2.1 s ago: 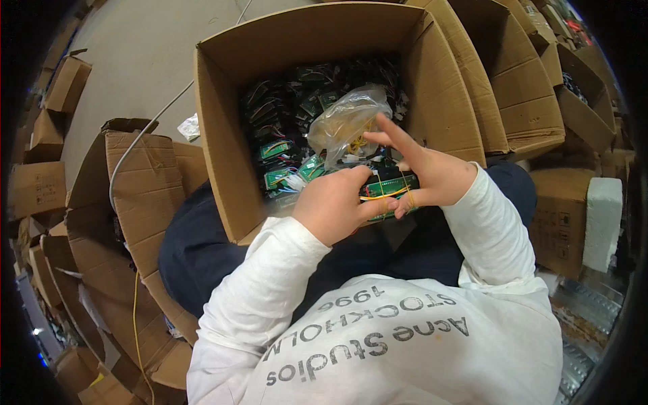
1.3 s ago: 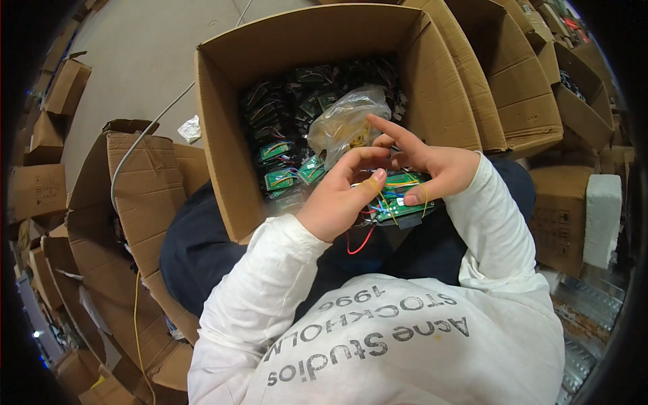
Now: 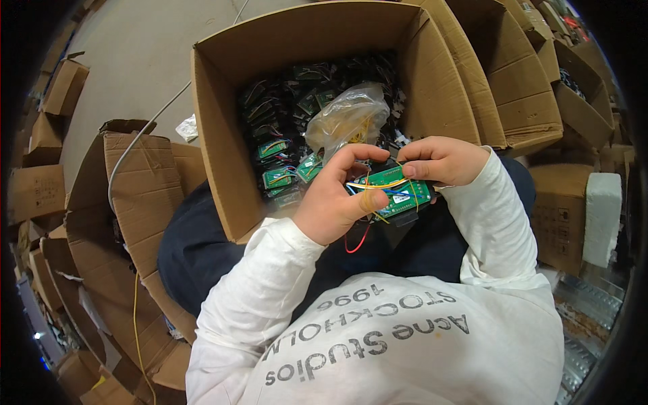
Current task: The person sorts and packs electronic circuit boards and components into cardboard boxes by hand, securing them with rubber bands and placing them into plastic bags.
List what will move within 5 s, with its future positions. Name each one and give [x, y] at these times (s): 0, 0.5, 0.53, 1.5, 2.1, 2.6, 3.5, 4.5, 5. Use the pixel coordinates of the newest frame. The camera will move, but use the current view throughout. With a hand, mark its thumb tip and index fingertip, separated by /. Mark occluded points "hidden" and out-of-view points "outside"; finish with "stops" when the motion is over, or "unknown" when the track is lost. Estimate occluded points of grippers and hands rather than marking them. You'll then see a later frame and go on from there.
clear plastic bag of yellow rubber bands: [346, 119] [346, 119] [346, 119] [336, 124] [302, 139] [257, 166] [315, 127] stops
green circuit board bundle with black housing and wires: [396, 190] [523, 56] [527, 56] hidden hidden hidden hidden hidden hidden
green circuit board bundle with black housing and wires: hidden hidden hidden hidden hidden hidden [278, 104] [365, 123] [285, 105]
left hand: [392, 196]/[382, 157] [386, 201]/[379, 174] [388, 207]/[380, 183] [375, 231]/[368, 210] [371, 222]/[370, 204] [370, 223]/[369, 205] [367, 222]/[364, 208] [331, 139]/[349, 117] [305, 118]/[290, 100]
right hand: [402, 170]/[400, 182] [530, 71]/[511, 67] [532, 69]/[512, 63] [360, 148]/[360, 142] [332, 144]/[329, 143] [289, 133]/[292, 135] [286, 109]/[287, 97] [415, 138]/[408, 139] [435, 106]/[433, 108]

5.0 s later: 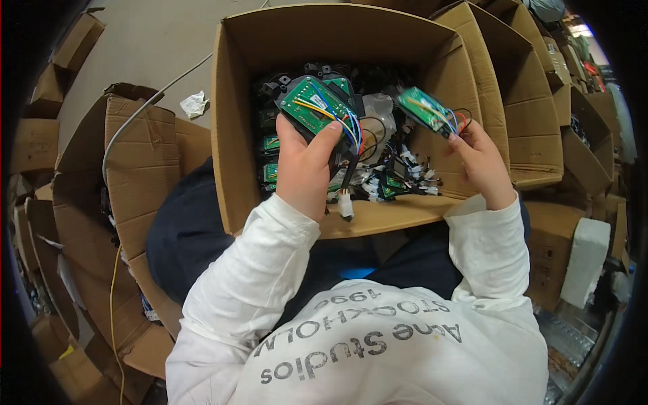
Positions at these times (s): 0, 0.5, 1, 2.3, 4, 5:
green circuit board bundle with black housing and wires: [317, 106] [386, 147] [404, 163] [399, 152] [483, 115] hidden
left hand: [336, 125]/[322, 102] [386, 191]/[378, 147] [391, 184]/[385, 136] [391, 169]/[395, 172] [396, 200]/[389, 168] [370, 239]/[373, 221]
right hand: [456, 136]/[453, 137] [392, 185]/[396, 136] [440, 140]/[407, 136] [429, 176]/[467, 99] [494, 129]/[509, 94] [372, 165]/[364, 160]

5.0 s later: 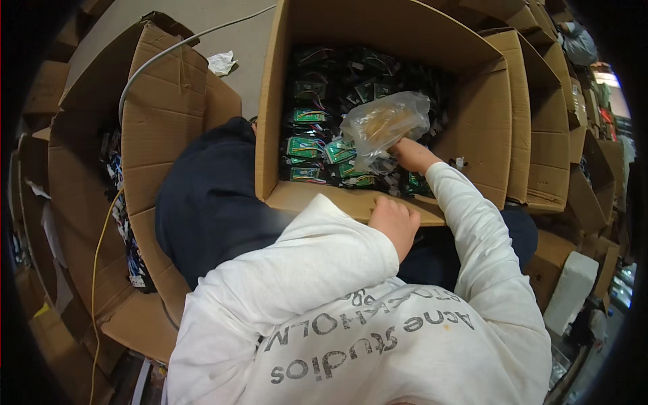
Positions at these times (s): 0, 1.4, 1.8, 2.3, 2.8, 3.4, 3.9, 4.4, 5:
green circuit board bundle with black housing and wires: hidden hidden hidden [443, 174] [416, 135] [425, 167] [439, 182] [442, 173] [440, 198]
yellow rubber band: hidden hidden hidden hidden [478, 185] hidden hidden [509, 171] [497, 175]
left hand: [400, 230]/[404, 212] [401, 228]/[403, 211] [403, 228]/[404, 211] [422, 234]/[404, 216] [429, 129]/[447, 146] [462, 174]/[456, 163] [466, 224]/[454, 212] [468, 215]/[457, 212] [427, 228]/[419, 217]
right hand: [398, 159]/[389, 152] [406, 173]/[402, 160] [430, 156]/[437, 160] [443, 152]/[447, 165] [459, 216]/[441, 203] [479, 182]/[488, 141] [478, 161]/[474, 147] [511, 165]/[507, 127] [471, 229]/[529, 132]

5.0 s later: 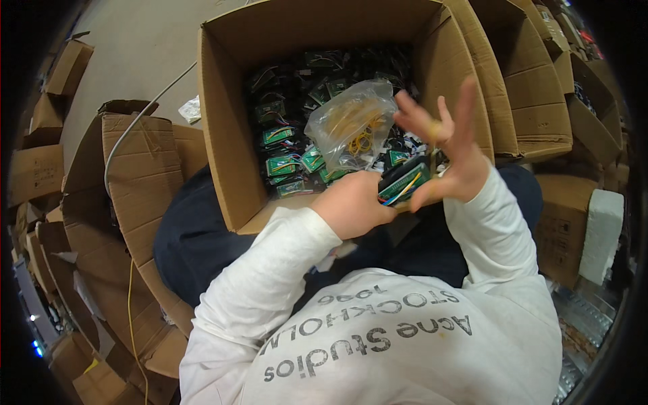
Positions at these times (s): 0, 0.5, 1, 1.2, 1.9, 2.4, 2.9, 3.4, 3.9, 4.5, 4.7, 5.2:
green circuit board bundle with black housing and wires: [404, 181] [431, 225] [432, 208] [432, 209] [406, 167] [396, 183] [398, 182] [506, 79] hidden hidden hidden hidden
yellow rubber band: [433, 142] [421, 191] [405, 212] [408, 211] [386, 188] [384, 190] hidden hidden hidden hidden hidden hidden
left hand: [391, 218]/[383, 208] [396, 237]/[403, 215] [415, 251]/[415, 227] [424, 250]/[423, 231] [404, 216]/[399, 199] [400, 216]/[385, 212] [387, 206]/[377, 182] [381, 221]/[372, 208] [375, 220]/[376, 204] stops
right hand: [419, 214]/[462, 74] [418, 127]/[441, 78] [491, 141]/[477, 61] [526, 152]/[470, 67] [481, 134]/[452, 67] [415, 203]/[439, 90] [412, 196]/[402, 158] [462, 86]/[459, 77] [368, 166]/[366, 159] [372, 152]/[371, 150] [365, 144]/[362, 141] [374, 130]/[370, 123]

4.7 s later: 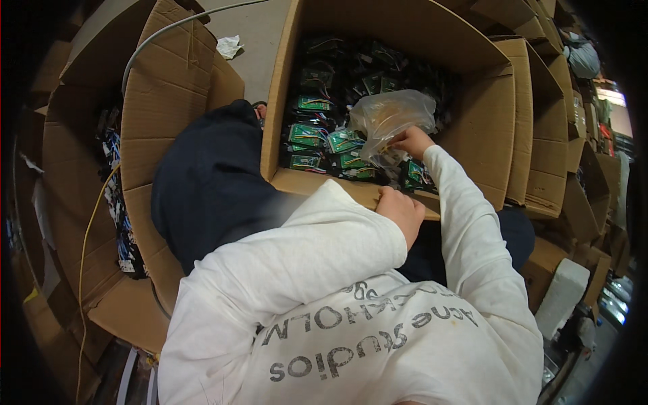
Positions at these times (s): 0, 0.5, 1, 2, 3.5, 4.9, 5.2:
clear plastic bag of yellow rubber bands: [392, 122] [394, 124] [403, 113] stops
green circuit board bundle with black housing and wires: hidden hidden hidden [441, 179] [450, 137] [474, 168] [478, 170]
left hand: [408, 221]/[410, 207] [407, 221]/[408, 208] [408, 222]/[411, 209] [406, 222]/[412, 205] [418, 102]/[487, 163] [447, 171]/[439, 152] [450, 187]/[439, 185]
right hand: [398, 147]/[395, 143] [413, 138]/[410, 131] [434, 187]/[432, 186] [450, 194]/[456, 188] [479, 162]/[436, 173] [491, 157]/[486, 141] [497, 156]/[487, 143]

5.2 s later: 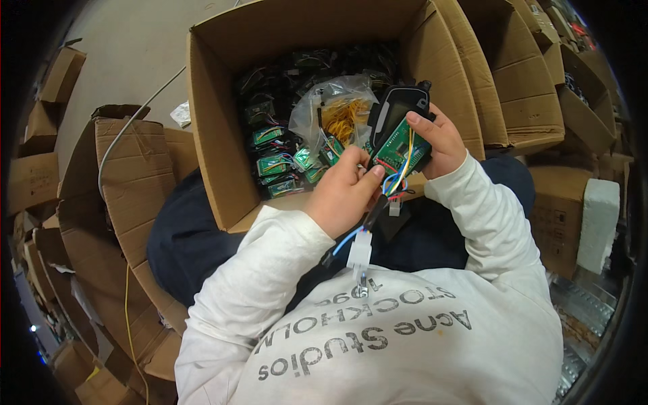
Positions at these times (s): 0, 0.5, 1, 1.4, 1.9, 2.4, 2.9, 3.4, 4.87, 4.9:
green circuit board bundle with black housing and wires: [402, 140] [383, 133] [388, 129] [379, 123] [367, 117] [392, 161] [420, 220] [408, 135] [442, 86] [465, 70]
yellow rubber band: hidden hidden hidden [432, 104] [416, 137] [427, 127] [413, 187] [401, 152] hidden hidden
left hand: [380, 171]/[371, 172] [378, 170]/[352, 146] [387, 158]/[389, 159] [379, 153]/[381, 149] [370, 150]/[379, 146] [381, 189]/[365, 179] [374, 230]/[383, 214] [386, 169]/[401, 174] [365, 168]/[358, 135] [364, 164]/[357, 131]
right hand: [410, 116]/[400, 106] [401, 125]/[383, 117] [423, 114]/[397, 102] [452, 115]/[441, 91] [412, 146]/[425, 75] [416, 185]/[473, 67] [395, 137]/[420, 79] [471, 123]/[459, 55] [450, 108]/[452, 70] [475, 85]/[477, 62]

